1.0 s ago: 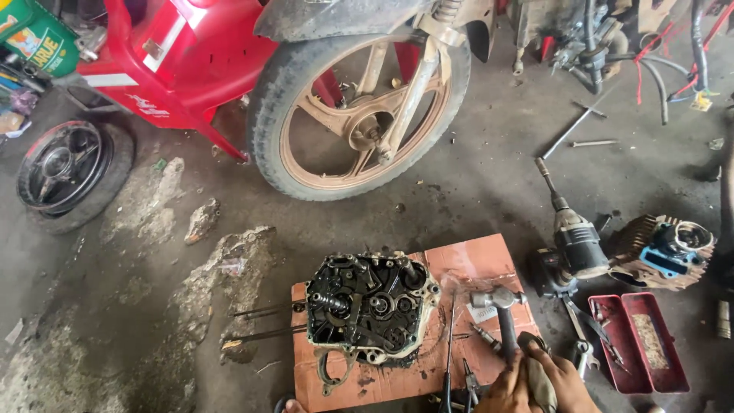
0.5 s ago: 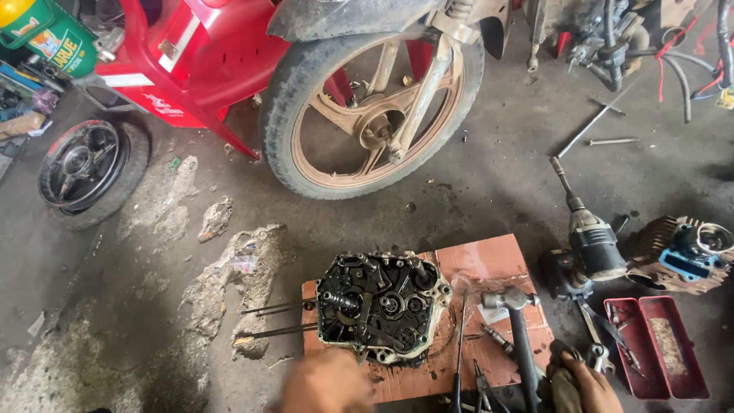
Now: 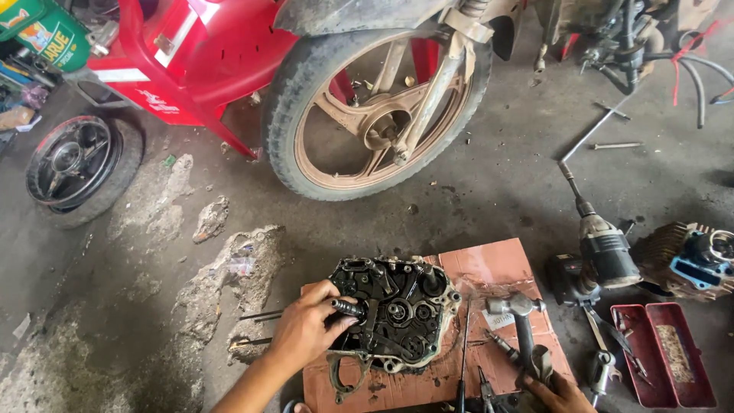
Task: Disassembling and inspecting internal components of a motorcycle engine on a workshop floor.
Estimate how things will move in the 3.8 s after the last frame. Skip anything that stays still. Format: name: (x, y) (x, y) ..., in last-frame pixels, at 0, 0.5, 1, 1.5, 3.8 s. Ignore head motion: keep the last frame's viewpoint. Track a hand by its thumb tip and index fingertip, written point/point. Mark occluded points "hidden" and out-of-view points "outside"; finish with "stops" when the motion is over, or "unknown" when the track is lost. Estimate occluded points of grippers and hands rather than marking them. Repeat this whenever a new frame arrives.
dirty olive-grey rag: (541, 369) (530, 377) (526, 382) (527, 388) (509, 399)
left hand: (352, 319)/(351, 308) (357, 315)/(345, 300) (360, 319)/(348, 300) (356, 323)/(349, 296) (364, 301)/(368, 304)
right hand: (530, 385)/(528, 382) (523, 396)/(525, 387) (515, 400)/(524, 389) (516, 409)/(521, 396) (531, 391)/(520, 382)

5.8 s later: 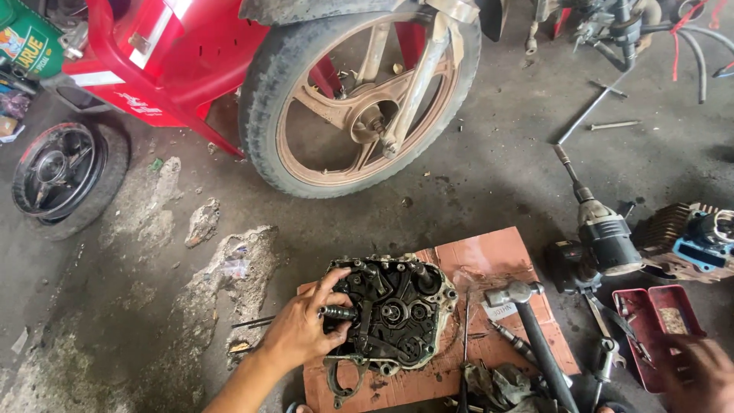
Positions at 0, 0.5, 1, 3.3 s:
open engine crankcase: (387, 312) (387, 312) (389, 314) (371, 317)
dirty olive-grey rag: (500, 388) (500, 388) (500, 388) (561, 406)
left hand: (344, 324)/(340, 267) (346, 328)/(340, 268) (343, 330)/(334, 267) (559, 409)/(573, 387)
right hand: (666, 351)/(664, 338) (588, 367)/(584, 345) (567, 364)/(559, 349) (580, 402)/(551, 368)

